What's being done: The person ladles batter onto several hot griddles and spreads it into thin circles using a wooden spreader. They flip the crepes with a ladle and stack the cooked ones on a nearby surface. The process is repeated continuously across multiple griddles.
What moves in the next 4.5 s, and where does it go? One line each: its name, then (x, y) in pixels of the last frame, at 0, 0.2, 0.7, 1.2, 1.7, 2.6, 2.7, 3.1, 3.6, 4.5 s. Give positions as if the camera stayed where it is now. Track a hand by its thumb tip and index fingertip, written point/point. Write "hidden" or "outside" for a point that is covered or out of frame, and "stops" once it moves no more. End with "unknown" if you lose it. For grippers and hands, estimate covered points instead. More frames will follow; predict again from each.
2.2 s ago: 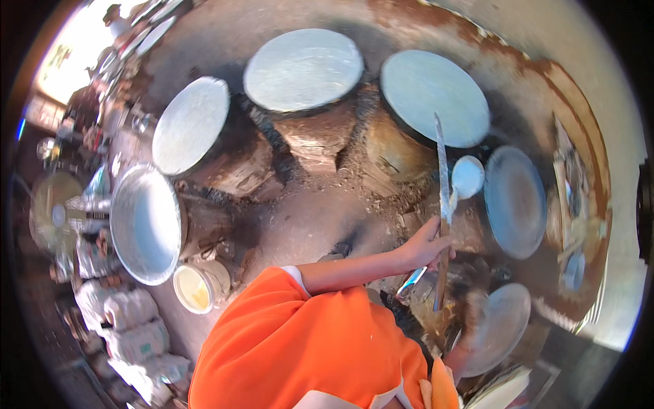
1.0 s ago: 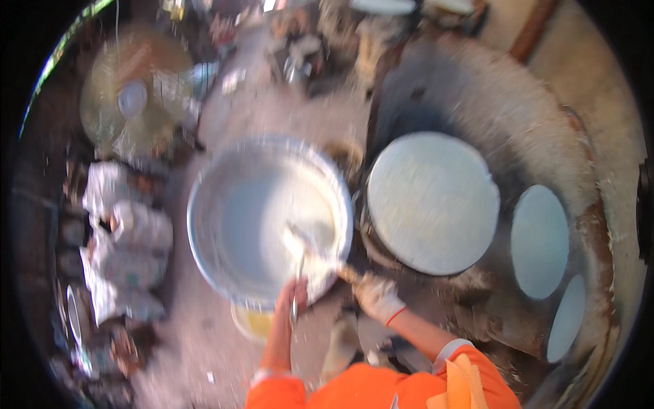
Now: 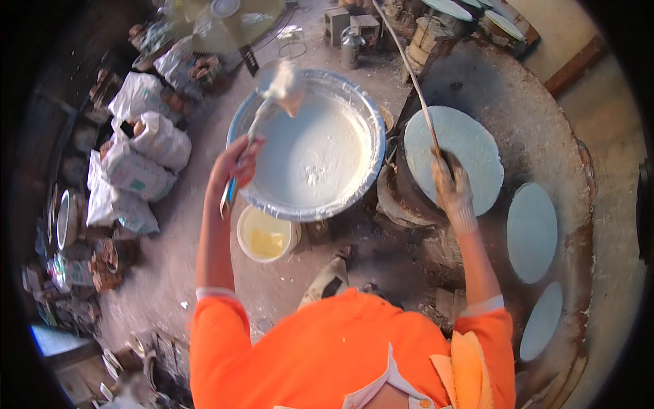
metal ladle: (260, 121) (247, 139) (520, 231) (510, 405) (500, 399) (545, 377) (546, 375) (543, 378) (536, 372) (508, 362)
long flat spreader with wooden handle: (421, 97) (437, 152) (502, 304) (465, 400) outside (498, 398) outside (504, 389) (500, 394) (504, 383)
left hand: (246, 138)/(259, 143) (242, 153)/(251, 158) (500, 232)/(500, 246) (512, 398)/(505, 402) (500, 390)/(503, 388) (541, 374)/(539, 375) (541, 373)/(539, 375) (539, 377)/(537, 377) (533, 370)/(529, 371) (494, 365)/(503, 359)
right hand: (442, 164)/(429, 155) (446, 208)/(443, 205) (471, 331)/(475, 325) (455, 387)/(455, 389) (471, 402)/(470, 403) (483, 399)/(478, 399) (477, 407)/(474, 408) (487, 398)/(482, 398) (483, 404)/(481, 403) (488, 397)/(490, 391)

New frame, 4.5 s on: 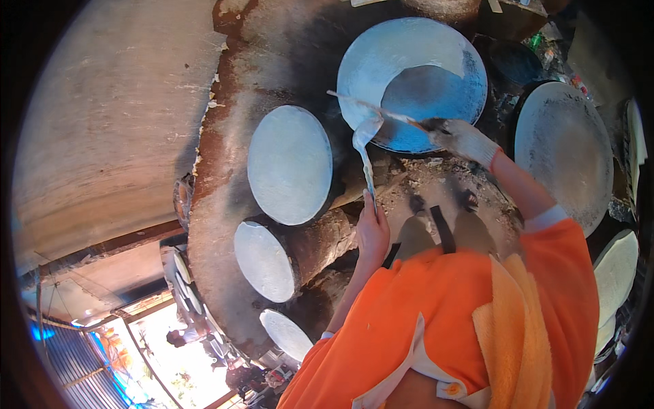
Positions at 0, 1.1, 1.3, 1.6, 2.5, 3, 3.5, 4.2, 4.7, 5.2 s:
metal ladle: (366, 164) (276, 237) (294, 233) (318, 190) (376, 168) (385, 135) (357, 125) (367, 140) (364, 84) (361, 130)
long flat spreader with wooden handle: (396, 117) (405, 145) (434, 136) (442, 135) (481, 133) (466, 58) (500, 86) (451, 86) (455, 105) (400, 115)
left hand: (382, 209)/(368, 191) (288, 268)/(296, 266) (302, 259)/(312, 260) (320, 223)/(331, 226) (386, 212)/(385, 203) (395, 185)/(393, 170) (354, 163)/(365, 153) (367, 173)/(377, 161) (366, 101)/(368, 99) (364, 144)/(370, 143)
right hand: (437, 132)/(428, 125) (405, 181)/(403, 182) (416, 175)/(413, 177) (448, 188)/(448, 193) (495, 165)/(497, 181) (487, 109)/(490, 93) (478, 136)/(478, 130) (466, 138)/(469, 128) (460, 166)/(461, 152) (411, 147)/(408, 149)

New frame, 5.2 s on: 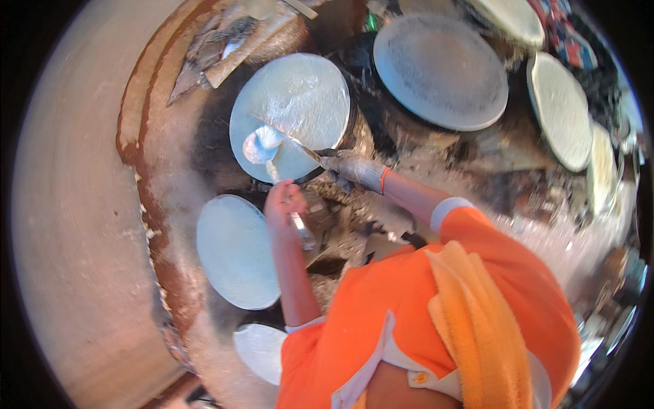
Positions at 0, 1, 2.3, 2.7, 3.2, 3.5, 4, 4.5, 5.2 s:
metal ladle: (274, 174) (374, 81) (537, 136) (574, 141) (571, 147) (530, 213) (376, 362) outside outside
long flat spreader with wooden handle: (301, 147) (373, 114) (536, 163) (572, 160) (570, 167) (519, 238) (384, 363) (431, 407) outside
large cooked crepe: (561, 110) (561, 110) (586, 179) (591, 172) (586, 179) (602, 187) stops
left hand: (282, 184)/(288, 181) (374, 115)/(385, 105) (537, 160)/(534, 155) (574, 168)/(570, 160) (571, 174)/(569, 169) (537, 259)/(529, 237) (405, 358)/(399, 353) outside outside
right hand: (325, 167)/(325, 172) (501, 101)/(531, 91) (599, 221)/(598, 226) (599, 203)/(596, 203) (593, 214)/(590, 215) (586, 173)/(584, 166) (434, 352)/(413, 347) (430, 402)/(432, 404) outside

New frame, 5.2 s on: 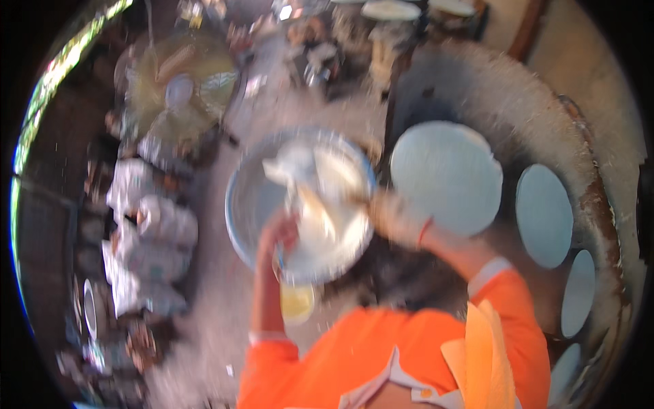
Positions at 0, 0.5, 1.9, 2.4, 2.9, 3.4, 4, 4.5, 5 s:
metal ladle: (289, 199) (216, 134) outside outside outside outside outside outside outside
long flat spreader with wooden handle: (342, 191) (291, 93) outside outside outside outside outside outside outside
left hand: (284, 218)/(296, 216) (212, 151)/(230, 155) outside outside outside outside outside outside (517, 408)/outside
right hand: (373, 209)/(353, 195) (350, 147)/(343, 122) outside outside outside outside outside outside outside

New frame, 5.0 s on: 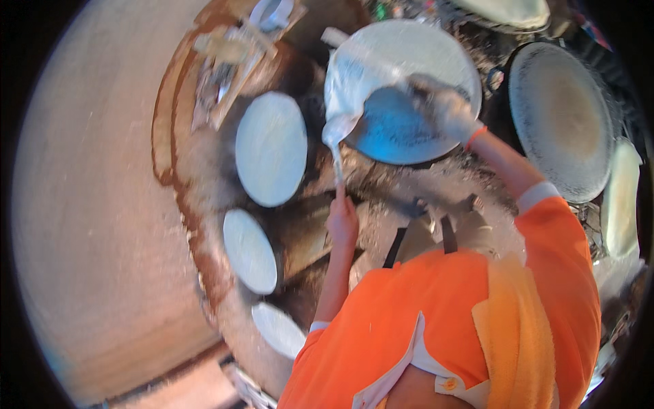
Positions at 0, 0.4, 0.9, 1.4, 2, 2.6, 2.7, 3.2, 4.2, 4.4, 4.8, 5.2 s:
metal ladle: (337, 162) (341, 186) (329, 121) (257, 207) (278, 207) (315, 217) (319, 216) (340, 198) (372, 143) (368, 146) (369, 68) (365, 146)
long flat spreader with wooden handle: (390, 71) (427, 155) (396, 185) (366, 133) (404, 151) (385, 157) (433, 152) (465, 131) (456, 126) (445, 117) (430, 139) (456, 133)
left hand: (350, 199)/(339, 181) (340, 231)/(335, 212) (331, 148)/(327, 135) (268, 238)/(273, 222) (283, 239)/(288, 237) (325, 250)/(330, 243) (330, 251)/(335, 243) (356, 230)/(355, 230) (370, 175)/(381, 166) (364, 176)/(376, 167) (368, 73)/(375, 76) (364, 166)/(367, 166)
right hand: (416, 107)/(413, 97) (466, 198)/(461, 185) (400, 232)/(403, 219) (348, 160)/(350, 170) (388, 181)/(389, 188) (407, 193)/(412, 196) (444, 193)/(447, 203) (477, 190)/(484, 192) (459, 174)/(459, 172) (443, 168)/(447, 170) (447, 180)/(449, 167) (440, 184)/(440, 175)

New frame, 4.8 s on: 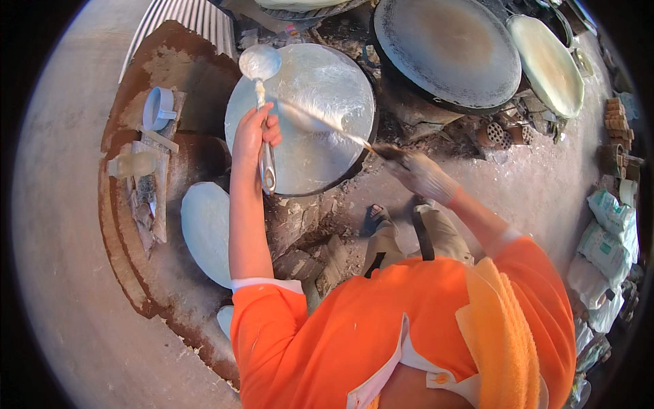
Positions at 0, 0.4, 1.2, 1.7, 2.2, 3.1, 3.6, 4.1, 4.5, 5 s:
metal ladle: (262, 100) (292, 174) (368, 52) (487, 43) (453, 5) (399, 37) (411, 61) (397, 27) (401, 122) (347, 45)
long flat spreader with wooden handle: (349, 136) (374, 120) (374, 136) (492, 74) (510, 69) (489, 36) (475, 30) (474, 67) (471, 68) (417, 101)
left hand: (263, 106)/(271, 105) (300, 193)/(304, 192) (334, 91)/(380, 83) (481, 67)/(484, 59) (442, 28)/(444, 9) (411, 78)/(403, 52) (420, 91)/(415, 71) (413, 57)/(400, 45) (410, 170)/(401, 145) (379, 110)/(373, 88)
right hand: (386, 163)/(381, 151) (384, 174)/(380, 167) (404, 167)/(401, 157) (487, 123)/(484, 115) (510, 106)/(505, 104) (507, 73)/(501, 66) (502, 67)/(494, 59) (509, 97)/(500, 82) (506, 96)/(492, 82) (444, 144)/(435, 151)

